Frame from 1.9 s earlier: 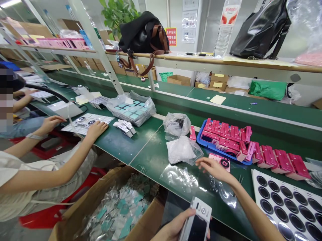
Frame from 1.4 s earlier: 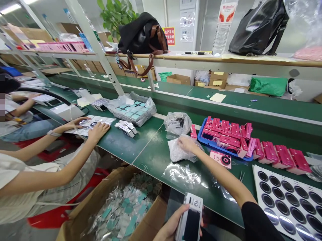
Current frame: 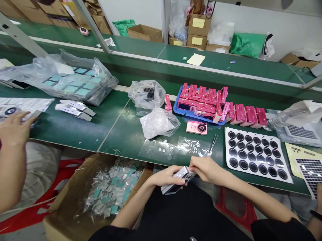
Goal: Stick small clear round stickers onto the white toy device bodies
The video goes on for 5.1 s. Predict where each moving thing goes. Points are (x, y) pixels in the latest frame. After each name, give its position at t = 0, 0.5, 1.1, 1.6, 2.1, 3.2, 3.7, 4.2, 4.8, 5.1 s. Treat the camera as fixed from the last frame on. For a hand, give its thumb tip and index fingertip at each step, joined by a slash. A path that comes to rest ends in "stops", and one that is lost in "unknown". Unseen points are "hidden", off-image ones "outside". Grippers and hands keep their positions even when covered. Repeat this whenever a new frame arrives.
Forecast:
white toy camera body: (178, 181) (185, 185) (185, 189) (184, 184) (184, 184) (178, 158) (176, 168) (181, 175) stops
left hand: (186, 183)/(189, 181) (185, 189)/(195, 189) (187, 192)/(196, 193) (188, 186)/(193, 186) (189, 187)/(194, 185) (174, 152)/(185, 151) (175, 161)/(185, 161) (182, 169)/(190, 170) (184, 171)/(190, 173) (183, 171)/(190, 173)
right hand: (191, 167)/(193, 173) (191, 177)/(188, 170) (192, 180)/(188, 174) (191, 172)/(193, 174) (192, 174)/(194, 176) (197, 143)/(191, 140) (205, 138)/(201, 135) (198, 143)/(197, 146) (199, 142)/(199, 145) (200, 141)/(199, 145)

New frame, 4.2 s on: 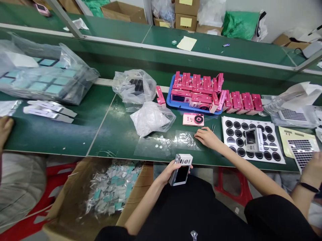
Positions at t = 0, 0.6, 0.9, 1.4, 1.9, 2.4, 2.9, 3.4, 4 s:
white toy camera body: (181, 169) (182, 171) (182, 171) (185, 173) (183, 174) (184, 187) (185, 179) (186, 178) (188, 177)
left hand: (182, 164)/(190, 163) (184, 166)/(190, 167) (183, 166)/(190, 166) (191, 174)/(194, 171) (193, 178)/(193, 174) (180, 170)/(197, 180) (180, 163)/(191, 168) (179, 162)/(190, 167) (185, 168)/(188, 175)
right hand: (196, 136)/(195, 138) (197, 134)/(197, 137) (198, 133)/(197, 137) (194, 162)/(193, 164) (196, 167)/(193, 169) (197, 172)/(189, 173) (191, 167)/(186, 168) (192, 166)/(185, 164) (194, 168)/(193, 162)

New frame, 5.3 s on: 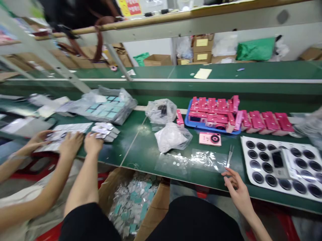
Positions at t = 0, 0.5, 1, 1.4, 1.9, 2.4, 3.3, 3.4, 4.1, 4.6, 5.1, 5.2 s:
white toy camera body: (283, 163) (281, 163) (209, 173) (206, 173) (204, 174) (204, 174) (201, 173) (201, 173) (198, 171) (197, 173) stops
left hand: (113, 132)/(109, 128) (184, 164)/(184, 154) (208, 186)/(207, 161) (207, 189)/(203, 161) (207, 189)/(204, 166) (204, 189)/(202, 163) (205, 190)/(201, 166) (205, 189)/(201, 166) (193, 189)/(196, 165) (191, 184)/(195, 164) (194, 187)/(196, 165) (195, 189)/(196, 165)
right hand: (226, 177)/(225, 169) (287, 166)/(290, 161) (212, 181)/(208, 162) (211, 171)/(203, 155) (204, 186)/(199, 163) (207, 179)/(201, 157) (199, 185)/(195, 162) (200, 183)/(195, 161) (204, 151)/(198, 147) (213, 169)/(199, 161) (195, 186)/(188, 162) (196, 186)/(189, 161)

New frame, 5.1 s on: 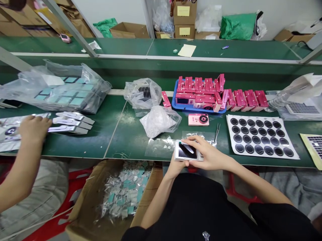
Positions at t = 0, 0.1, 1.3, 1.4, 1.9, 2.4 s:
white toy camera body: (189, 151) (189, 151) (192, 152) (192, 152) (188, 177) (172, 164)
left hand: (188, 163)/(188, 144) (189, 165)/(188, 144) (194, 165)/(190, 145) (194, 165)/(191, 145) (189, 190)/(189, 165) (172, 170)/(173, 149)
right hand: (190, 162)/(181, 142) (190, 162)/(182, 141) (191, 162)/(185, 140) (192, 160)/(185, 139) (185, 146)/(182, 144) (172, 126)/(170, 127)

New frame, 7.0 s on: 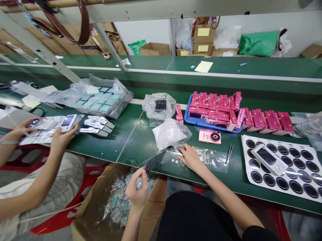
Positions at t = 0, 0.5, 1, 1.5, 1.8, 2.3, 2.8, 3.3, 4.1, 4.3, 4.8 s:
black grid sticker sheet: (154, 161) (155, 161) (158, 160) (159, 159) (158, 163) (145, 164) (162, 192) (179, 188) (147, 218) (138, 209) (57, 238)
clear sticker backing sheet: (173, 161) (173, 161) (173, 161) (173, 161) (173, 161) (173, 161) (171, 163) (172, 163) (157, 183) (166, 174) hidden
left hand: (143, 172)/(145, 169) (145, 170)/(146, 167) (148, 170)/(149, 167) (149, 168)/(148, 165) (147, 169)/(147, 167) (133, 174)/(132, 171) (157, 173)/(156, 176) (179, 176)/(177, 179) (137, 196)/(140, 199) (119, 196)/(124, 198) outside
right hand: (178, 157)/(178, 149) (184, 154)/(183, 153) (183, 159)/(182, 158) (232, 140)/(229, 140) (230, 137)/(227, 136) (181, 165)/(184, 159) (184, 165)/(181, 156) (187, 168)/(186, 153) (159, 192)/(153, 176) (162, 171)/(158, 170) (131, 190)/(132, 185)

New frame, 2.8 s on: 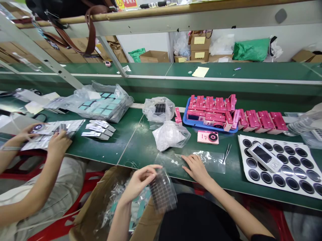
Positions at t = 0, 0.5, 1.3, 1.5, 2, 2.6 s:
black grid sticker sheet: (163, 190) (179, 186) (149, 211) (140, 205) (61, 238) (167, 163)
clear sticker backing sheet: (171, 163) (172, 163) (157, 181) (166, 173) hidden hidden
left hand: (157, 172)/(156, 175) (179, 174)/(177, 177) (139, 191)/(142, 194) (122, 192)/(127, 195) outside (161, 179)/(164, 177)
right hand: (183, 165)/(181, 156) (187, 168)/(185, 153) (160, 190)/(153, 175) (163, 170)/(159, 170) (132, 192)/(133, 187) (193, 191)/(189, 192)

